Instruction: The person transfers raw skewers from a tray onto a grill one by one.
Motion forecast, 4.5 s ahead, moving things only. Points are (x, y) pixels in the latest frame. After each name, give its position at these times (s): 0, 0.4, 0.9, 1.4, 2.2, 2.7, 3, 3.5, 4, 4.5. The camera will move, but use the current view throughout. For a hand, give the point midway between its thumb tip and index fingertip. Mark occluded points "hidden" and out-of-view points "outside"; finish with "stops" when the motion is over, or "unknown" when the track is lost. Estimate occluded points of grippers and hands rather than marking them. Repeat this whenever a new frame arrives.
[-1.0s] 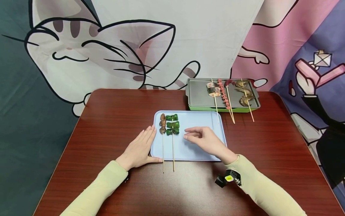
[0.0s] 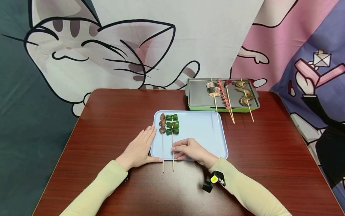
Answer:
green pepper skewer: (172, 127) (173, 127) (173, 127) (174, 126) (178, 116) (189, 101) (197, 92) (204, 83) (202, 90) (201, 90)
right hand: (172, 148) (174, 148) (175, 148) (178, 148) (184, 141) (194, 128) (200, 120) (206, 105) (204, 105) (203, 105)

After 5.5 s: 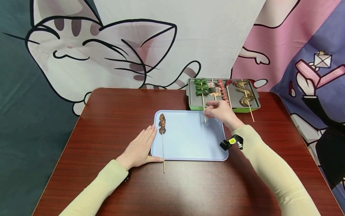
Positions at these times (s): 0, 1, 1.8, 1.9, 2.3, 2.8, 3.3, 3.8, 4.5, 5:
brown meat skewer: (162, 128) (162, 128) (162, 128) (162, 128) (162, 128) (162, 128) (162, 128) (163, 128) (165, 127) (169, 118)
right hand: (205, 106) (205, 104) (185, 126) (182, 129) (173, 142) (167, 147) (164, 148) (164, 148) (167, 149) (173, 140)

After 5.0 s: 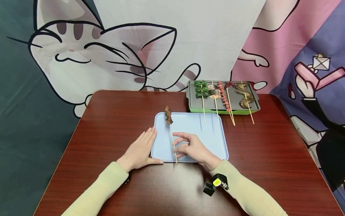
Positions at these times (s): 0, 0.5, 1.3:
brown meat skewer: (169, 119) (185, 99) hidden
right hand: (173, 142) (186, 122) unknown

